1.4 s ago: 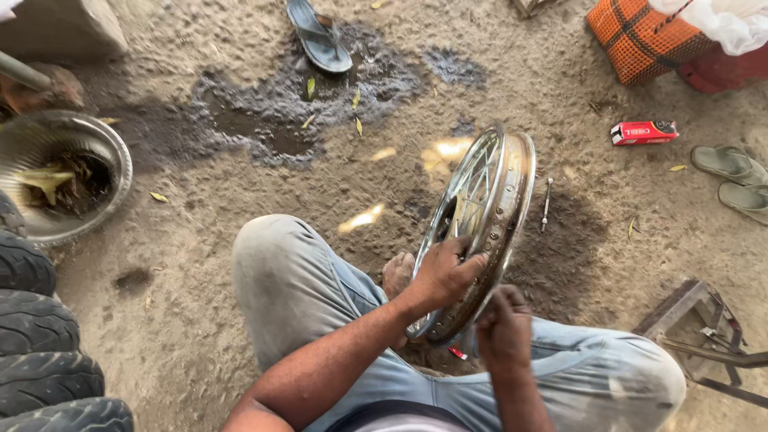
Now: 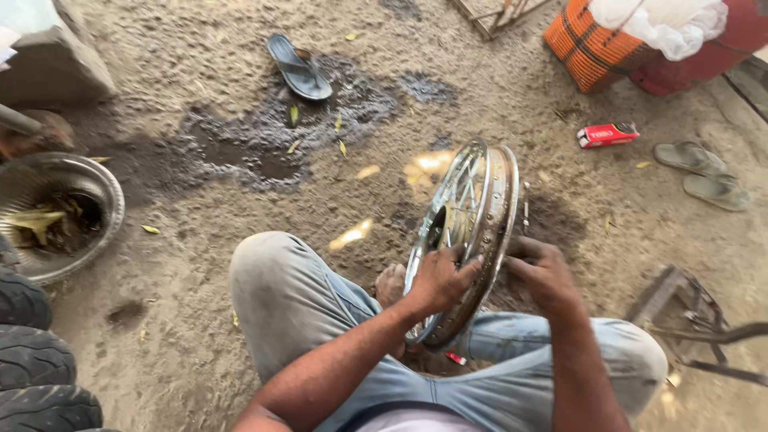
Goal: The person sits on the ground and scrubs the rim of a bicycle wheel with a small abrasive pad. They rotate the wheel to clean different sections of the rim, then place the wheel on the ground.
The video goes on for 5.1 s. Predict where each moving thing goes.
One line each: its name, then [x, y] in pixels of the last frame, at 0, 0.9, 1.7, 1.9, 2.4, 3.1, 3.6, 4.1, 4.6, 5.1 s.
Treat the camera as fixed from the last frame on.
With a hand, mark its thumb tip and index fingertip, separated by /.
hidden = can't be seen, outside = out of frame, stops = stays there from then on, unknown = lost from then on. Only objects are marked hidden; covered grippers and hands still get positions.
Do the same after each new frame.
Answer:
left hand: [479, 259]/[470, 257] [467, 259]/[460, 250] [456, 261]/[457, 256] [462, 268]/[453, 251] [462, 277]/[465, 258] [456, 269]/[454, 248] [454, 255]/[453, 239] [463, 270]/[456, 243] [456, 262]/[454, 247] [450, 261]/[451, 243]
right hand: [504, 263]/[498, 259] [487, 225]/[479, 223] [478, 266]/[470, 273] [473, 292]/[465, 297] [475, 290]/[472, 287] [495, 232]/[487, 248] [501, 237]/[495, 266] [499, 233]/[493, 260] [478, 289]/[470, 313] [487, 260]/[471, 284]

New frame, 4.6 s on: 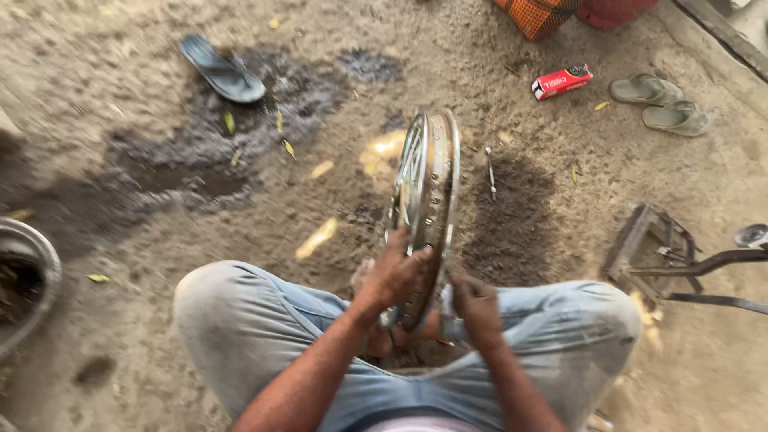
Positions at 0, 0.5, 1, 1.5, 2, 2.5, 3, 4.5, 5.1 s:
spoked metal wheel: [424, 218] [420, 218] [430, 224] [425, 208] [422, 209] [425, 208] [427, 221] [341, 195] [351, 178]
short metal rod tool: hidden hidden hidden [457, 257] [450, 249] [459, 246] [467, 243] hidden hidden
left hand: [426, 250]/[423, 233] [420, 250]/[419, 230] [438, 262]/[438, 240] [426, 255]/[427, 232] [417, 250]/[413, 223] [422, 251]/[429, 241] [438, 257]/[438, 239] [298, 234]/[292, 238] [309, 206]/[293, 209]
right hand: [453, 273]/[450, 297] [457, 242]/[446, 268] [464, 190]/[455, 199] [466, 238]/[467, 269] [448, 235]/[459, 261] [449, 255]/[461, 275] [468, 213]/[465, 240] [397, 325]/[399, 297] [632, 320]/[638, 310]

